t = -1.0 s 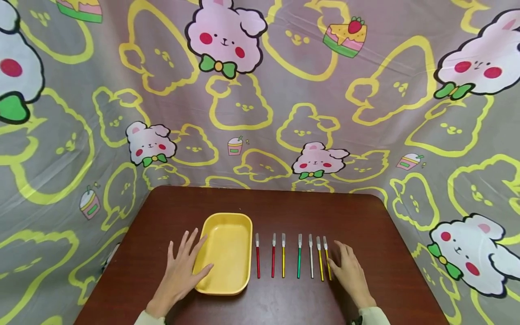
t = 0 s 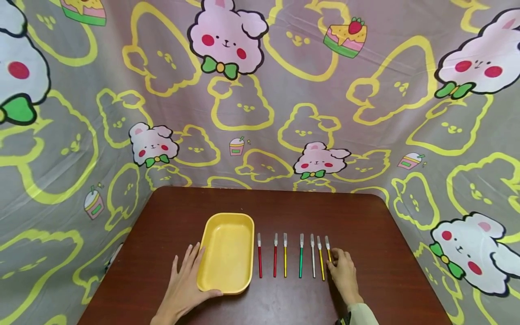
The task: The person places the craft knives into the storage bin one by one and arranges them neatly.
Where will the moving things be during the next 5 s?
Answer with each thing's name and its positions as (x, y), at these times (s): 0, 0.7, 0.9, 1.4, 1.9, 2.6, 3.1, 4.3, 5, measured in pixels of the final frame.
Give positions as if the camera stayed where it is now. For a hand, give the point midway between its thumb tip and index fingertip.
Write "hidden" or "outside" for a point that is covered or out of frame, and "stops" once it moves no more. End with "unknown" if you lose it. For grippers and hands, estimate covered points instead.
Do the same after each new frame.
gold-handled craft knife: (330, 257) (333, 257) (332, 255) (317, 247) (292, 247) (251, 250) (228, 251) (215, 257) (212, 260)
right hand: (331, 258) (334, 261) (333, 258) (318, 251) (294, 251) (251, 249) (229, 253) (214, 262) (219, 250)

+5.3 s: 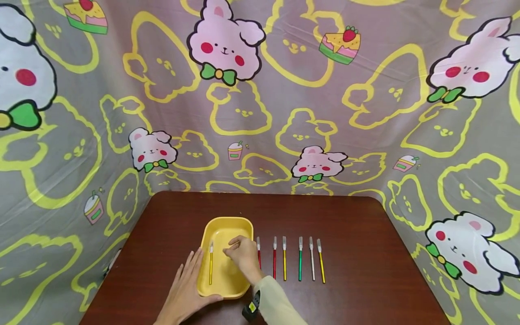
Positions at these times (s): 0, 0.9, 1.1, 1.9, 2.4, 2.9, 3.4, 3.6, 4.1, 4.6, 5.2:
right hand: (225, 249) (252, 245) (262, 244) (288, 248) (304, 251) (321, 255) (327, 260) (327, 262) (326, 264) stops

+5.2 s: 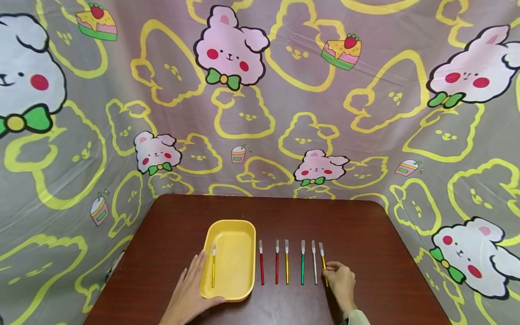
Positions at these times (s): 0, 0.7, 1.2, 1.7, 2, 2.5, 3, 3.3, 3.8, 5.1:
gold-handled craft knife: (324, 265) (325, 265) (323, 261) (310, 255) (299, 253) (280, 250) (264, 249) (254, 251) (243, 252) (225, 262)
right hand: (326, 271) (326, 270) (326, 267) (312, 261) (302, 258) (283, 255) (267, 253) (256, 254) (245, 255) (225, 261)

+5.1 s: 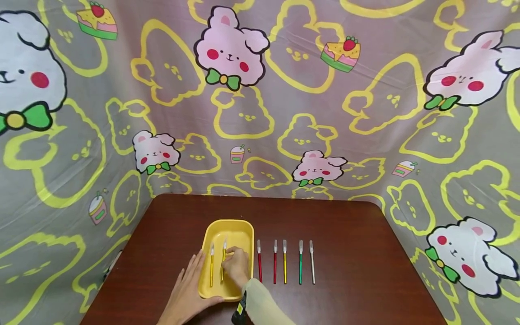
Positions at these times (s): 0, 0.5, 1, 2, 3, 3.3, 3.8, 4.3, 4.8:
right hand: (223, 260) (220, 265) (220, 265) (228, 249) (260, 243) (269, 244) (285, 248) (297, 250) (306, 256)

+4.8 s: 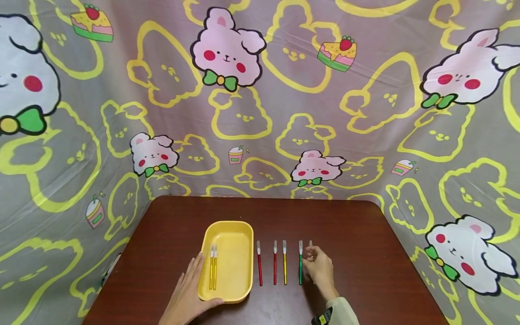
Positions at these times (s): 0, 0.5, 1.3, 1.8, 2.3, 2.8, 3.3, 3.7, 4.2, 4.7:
silver-handled craft knife: (311, 255) (311, 255) (312, 263) (312, 263) (313, 264) (310, 263) (304, 258) (294, 253) (276, 252) (256, 256)
right hand: (305, 256) (311, 262) (312, 266) (313, 265) (313, 267) (311, 266) (305, 261) (296, 255) (278, 254) (260, 259)

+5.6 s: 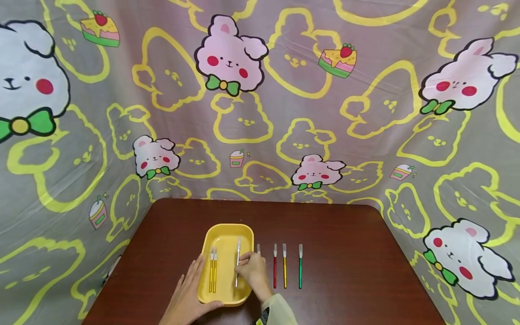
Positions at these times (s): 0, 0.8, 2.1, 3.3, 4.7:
silver-handled craft knife: (237, 263) (227, 266) (218, 272) stops
right hand: (237, 266) (227, 268) (220, 275) (228, 262) (262, 254)

